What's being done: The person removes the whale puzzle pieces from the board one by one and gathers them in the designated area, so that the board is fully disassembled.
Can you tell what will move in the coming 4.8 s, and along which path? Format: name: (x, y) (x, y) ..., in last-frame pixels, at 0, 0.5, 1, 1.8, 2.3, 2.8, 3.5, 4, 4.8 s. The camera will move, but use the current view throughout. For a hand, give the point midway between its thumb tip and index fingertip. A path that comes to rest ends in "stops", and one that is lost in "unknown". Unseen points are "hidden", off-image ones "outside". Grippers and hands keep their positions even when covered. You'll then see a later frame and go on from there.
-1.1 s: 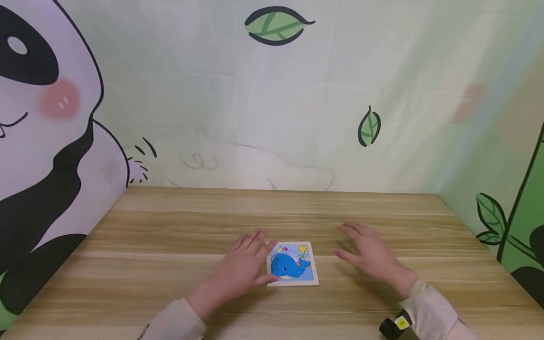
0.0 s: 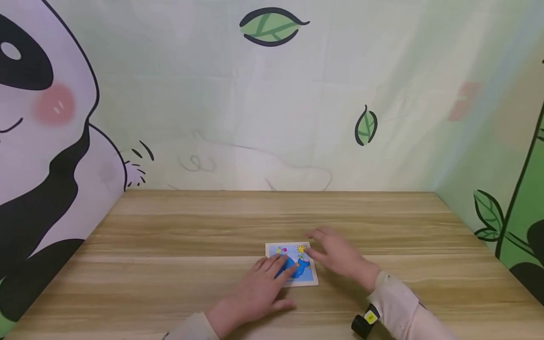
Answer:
right hand: (299, 236) (287, 239) (276, 242) stops

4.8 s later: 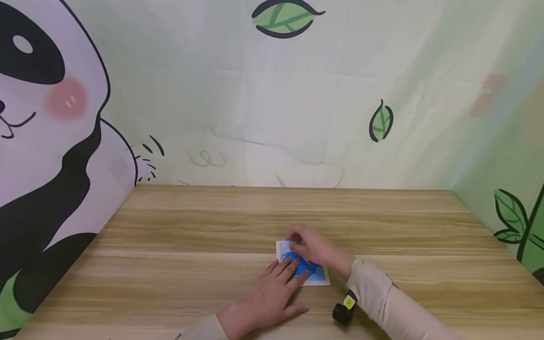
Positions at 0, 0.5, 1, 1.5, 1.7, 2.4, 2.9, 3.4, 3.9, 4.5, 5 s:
pale blue corner puzzle piece with whale head edge: (286, 246) (288, 244) (295, 238) (308, 235) (312, 236) (330, 243) (337, 249) stops
right hand: (284, 239) (285, 234) (293, 228) (306, 226) (309, 226) (324, 231) (329, 236) (329, 237) (330, 235) (330, 229) (320, 231)

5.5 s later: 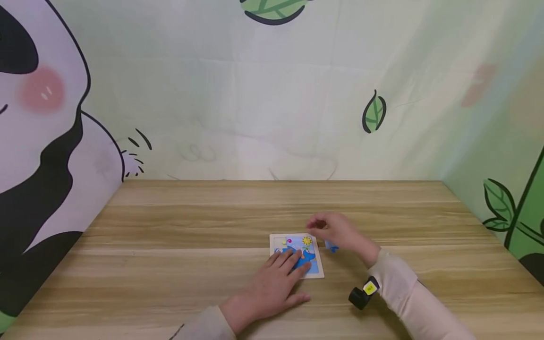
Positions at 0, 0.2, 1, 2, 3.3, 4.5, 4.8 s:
puzzle piece with pink spot: (292, 241) (292, 241) (292, 241) (291, 242) (295, 240) (321, 232) (328, 234)
right hand: (302, 225) (300, 224) (287, 233) (287, 234) (288, 230) (311, 222) (318, 223)

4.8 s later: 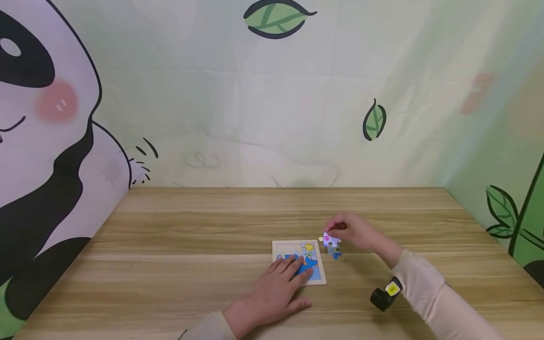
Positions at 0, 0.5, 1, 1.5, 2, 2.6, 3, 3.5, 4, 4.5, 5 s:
puzzle piece with pink spot: (330, 240) (342, 244) (350, 246) (351, 248) stops
right hand: (320, 229) (330, 232) (338, 234) (338, 237) (337, 238) (336, 233) (332, 229) (326, 228) (316, 229) (306, 232) (301, 238)

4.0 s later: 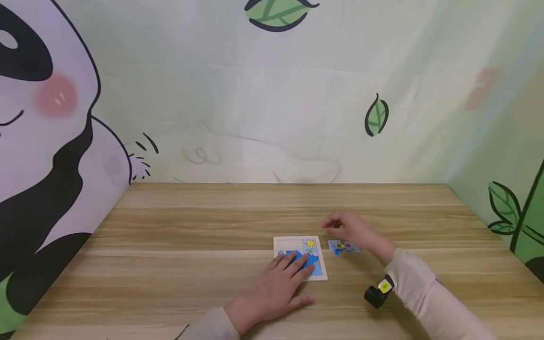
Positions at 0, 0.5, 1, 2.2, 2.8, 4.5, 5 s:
corner puzzle piece with yellow sun: (310, 244) (310, 244) (310, 245) (312, 243) (315, 240) (355, 238) (362, 241)
right hand: (317, 225) (307, 229) (302, 234) (304, 232) (307, 230) (343, 227) (349, 230)

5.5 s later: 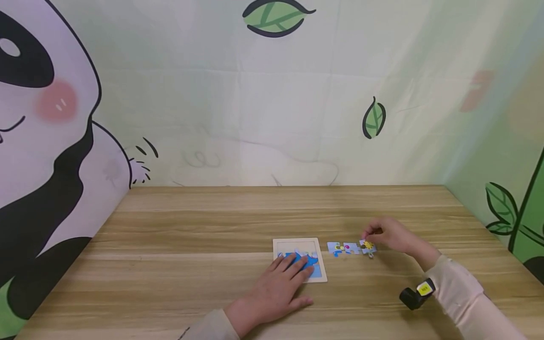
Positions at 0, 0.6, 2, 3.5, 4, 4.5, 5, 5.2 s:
right hand: (354, 234) (355, 236) (348, 231) (308, 240) (303, 246) stops

